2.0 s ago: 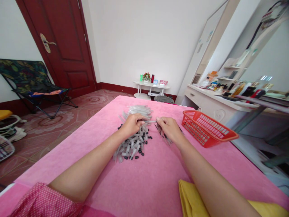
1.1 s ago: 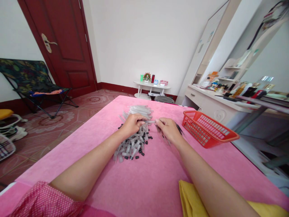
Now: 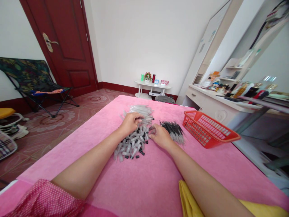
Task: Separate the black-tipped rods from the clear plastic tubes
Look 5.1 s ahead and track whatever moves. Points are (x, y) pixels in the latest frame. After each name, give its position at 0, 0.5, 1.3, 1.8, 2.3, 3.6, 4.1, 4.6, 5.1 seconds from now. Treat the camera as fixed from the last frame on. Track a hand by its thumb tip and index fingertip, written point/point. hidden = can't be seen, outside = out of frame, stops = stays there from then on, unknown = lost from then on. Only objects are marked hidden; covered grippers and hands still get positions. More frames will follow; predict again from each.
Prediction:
clear plastic pen tube: (143, 121) (145, 121) (145, 122) (141, 118) (132, 108) (142, 116) (143, 119) (147, 119) (189, 106)
left hand: (140, 120)/(146, 119) (141, 122)/(146, 122) (141, 122)/(146, 122) (140, 120)/(145, 119) (136, 109)/(135, 107) (142, 115)/(139, 113) (146, 116)/(141, 115) (151, 118)/(147, 116) (145, 114)/(144, 112)
right hand: (151, 136)/(149, 131) (154, 124)/(154, 123) (155, 122)/(154, 130) (149, 139)/(150, 139) (153, 131)/(152, 132) (154, 123)/(153, 123) (154, 124)/(156, 129) (154, 124)/(156, 130) (192, 114)/(193, 111)

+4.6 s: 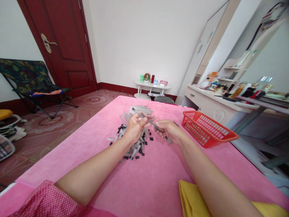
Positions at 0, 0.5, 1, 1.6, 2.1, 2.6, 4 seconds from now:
clear plastic pen tube: (146, 119) (187, 107) (193, 114) hidden hidden hidden hidden
clear plastic pen tube: hidden hidden hidden hidden (130, 114) (137, 116) (141, 118)
thin black-tipped rod: hidden hidden hidden (159, 129) (158, 125) (159, 120) (154, 119)
left hand: (150, 118)/(146, 116) (145, 115)/(144, 113) (123, 120)/(127, 118) (120, 122)/(123, 122) (128, 116)/(132, 115) (135, 118)/(140, 117) (142, 121)/(148, 119)
right hand: (153, 124)/(155, 130) (191, 114)/(191, 112) (192, 116)/(193, 116) (161, 135)/(164, 134) (165, 128)/(165, 129) (169, 121)/(168, 122) (161, 116)/(162, 114)

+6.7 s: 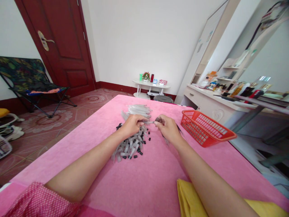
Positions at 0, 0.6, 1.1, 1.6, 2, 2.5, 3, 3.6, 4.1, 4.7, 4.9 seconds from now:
clear plastic pen tube: (146, 122) (146, 122) (146, 122) (148, 124) (131, 109) (126, 112) (129, 113) (130, 115) (139, 117) (142, 118) (141, 115)
left hand: (143, 124)/(150, 121) (143, 124)/(150, 121) (143, 124)/(150, 122) (143, 124)/(150, 122) (134, 110)/(134, 106) (130, 110)/(129, 109) (132, 112)/(132, 111) (134, 113)/(134, 113) (139, 115)/(137, 115) (146, 116)/(143, 115) (145, 116)/(143, 113)
right hand: (155, 121)/(156, 124) (154, 122)/(156, 126) (154, 122)/(156, 126) (155, 121)/(157, 128) (156, 128)/(152, 123) (153, 130)/(149, 127) (146, 131)/(146, 128) (148, 127)/(148, 125) (151, 124)/(150, 123) (153, 128)/(154, 130) (152, 126)/(153, 129)

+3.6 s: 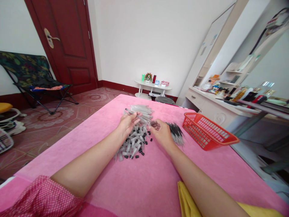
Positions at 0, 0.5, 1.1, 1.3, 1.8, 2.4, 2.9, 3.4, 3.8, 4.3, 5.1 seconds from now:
clear plastic pen tube: (133, 115) (142, 118) (145, 118) (145, 116) (145, 116) (145, 116) (144, 115) (145, 114) (146, 116) stops
left hand: (137, 113)/(137, 113) (142, 116)/(140, 115) (150, 117)/(146, 115) (149, 116)/(146, 113) (146, 114)/(144, 113) (149, 115)/(146, 113) (147, 114)/(144, 112) (149, 113)/(147, 111) (148, 114)/(146, 112) stops
right hand: (150, 127)/(150, 126) (153, 125)/(152, 124) (156, 129)/(157, 131) (156, 127)/(157, 130) (156, 124)/(156, 128) (156, 127)/(157, 130) (156, 124)/(157, 127) (157, 122)/(158, 128) (157, 125)/(162, 131) (159, 126)/(163, 130) (154, 124)/(157, 132)

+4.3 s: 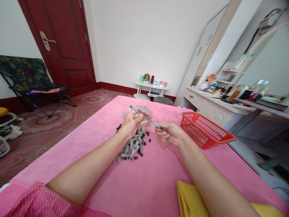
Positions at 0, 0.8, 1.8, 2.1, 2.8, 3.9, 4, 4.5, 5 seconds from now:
clear plastic pen tube: (144, 116) (142, 117) (141, 116) (142, 117) (193, 109) hidden hidden hidden hidden
clear plastic pen tube: hidden hidden hidden hidden hidden hidden hidden (126, 117) (136, 117)
left hand: (145, 114)/(143, 113) (145, 115)/(142, 114) (143, 114)/(142, 114) (146, 116)/(144, 116) (131, 116)/(132, 113) (124, 123)/(129, 121) (124, 122)/(129, 121) (126, 119)/(131, 117) (133, 119)/(138, 118)
right hand: (156, 126)/(160, 131) (152, 125)/(155, 133) (151, 124)/(152, 128) (151, 129)/(153, 133) (199, 116)/(200, 115) (163, 135)/(164, 134) (162, 136)/(164, 134) (165, 133)/(165, 133) (156, 129)/(154, 132)

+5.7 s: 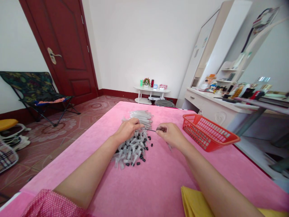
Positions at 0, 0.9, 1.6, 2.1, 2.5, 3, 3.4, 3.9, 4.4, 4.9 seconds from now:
clear plastic pen tube: (139, 127) (133, 118) (140, 125) (144, 127) (144, 127) (147, 128) (147, 129) stops
thin black-tipped rod: (151, 130) (140, 110) hidden hidden hidden hidden hidden hidden hidden hidden
left hand: (136, 128)/(145, 127) (138, 119)/(140, 117) (142, 126)/(145, 123) (145, 129)/(149, 127) (145, 129)/(149, 127) (146, 130)/(150, 128) (147, 131)/(151, 129) stops
right hand: (158, 131)/(156, 133) (159, 120)/(159, 115) (155, 135)/(153, 134) (160, 124)/(159, 128) (158, 126)/(158, 126) (155, 130)/(155, 127) (155, 130)/(154, 128) (156, 130)/(154, 128) (155, 129)/(154, 130) (155, 128)/(155, 134)

